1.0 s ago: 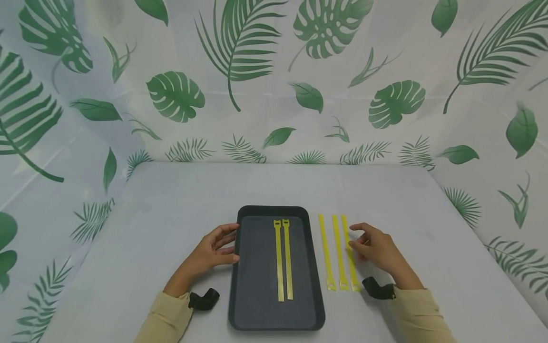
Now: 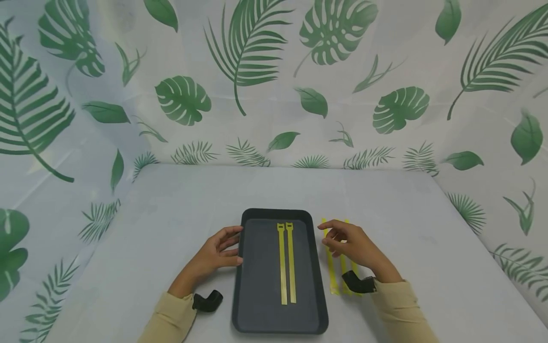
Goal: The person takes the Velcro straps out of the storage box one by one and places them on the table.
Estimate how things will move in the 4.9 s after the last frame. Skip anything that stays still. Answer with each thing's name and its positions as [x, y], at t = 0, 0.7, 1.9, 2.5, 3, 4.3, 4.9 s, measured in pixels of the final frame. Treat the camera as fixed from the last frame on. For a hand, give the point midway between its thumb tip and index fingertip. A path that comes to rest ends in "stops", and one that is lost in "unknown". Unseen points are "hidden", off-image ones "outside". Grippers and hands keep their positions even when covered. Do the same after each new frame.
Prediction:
yellow Velcro strap: [283, 264] [283, 264] [283, 264] [283, 264] [283, 264] [274, 245] [280, 234]
right hand: [330, 236] [313, 234] [292, 245] [291, 250] [291, 250] [285, 241] [285, 235]

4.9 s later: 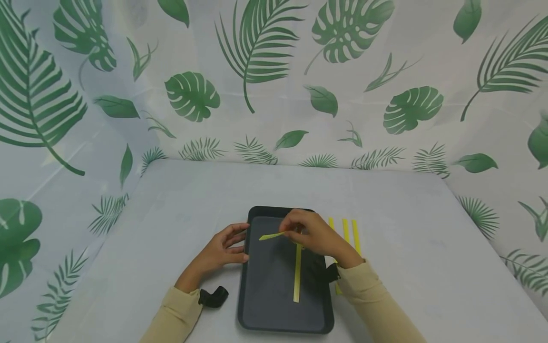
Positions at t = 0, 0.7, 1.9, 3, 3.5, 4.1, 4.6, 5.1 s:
yellow Velcro strap: [287, 233] [295, 236] [332, 245] [362, 254] [371, 256] stops
right hand: [292, 234] [302, 235] [341, 238] [369, 243] [378, 249] [383, 253] [374, 245] [356, 239]

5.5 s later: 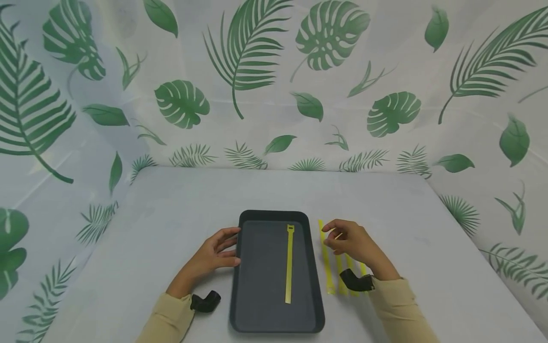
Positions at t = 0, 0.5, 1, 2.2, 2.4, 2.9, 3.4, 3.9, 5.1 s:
yellow Velcro strap: [289, 263] [289, 263] [289, 263] [289, 263] [287, 262] [286, 260] [283, 250] [286, 244] [301, 247]
right hand: [332, 237] [320, 238] [306, 241] [302, 249] [302, 250] [299, 252] [293, 248] [291, 245] [308, 240]

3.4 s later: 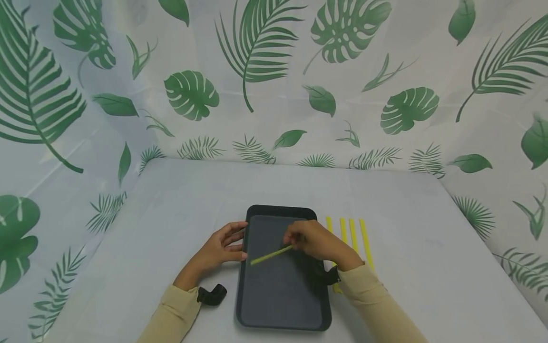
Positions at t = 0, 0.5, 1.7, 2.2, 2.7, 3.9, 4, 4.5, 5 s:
yellow Velcro strap: [290, 247] [294, 241] [309, 245] [319, 246] [331, 248] [361, 253] [365, 253] [371, 255] [379, 256]
right hand: [300, 245] [299, 242] [316, 238] [326, 238] [338, 240] [370, 245] [372, 245] [379, 247] [386, 248]

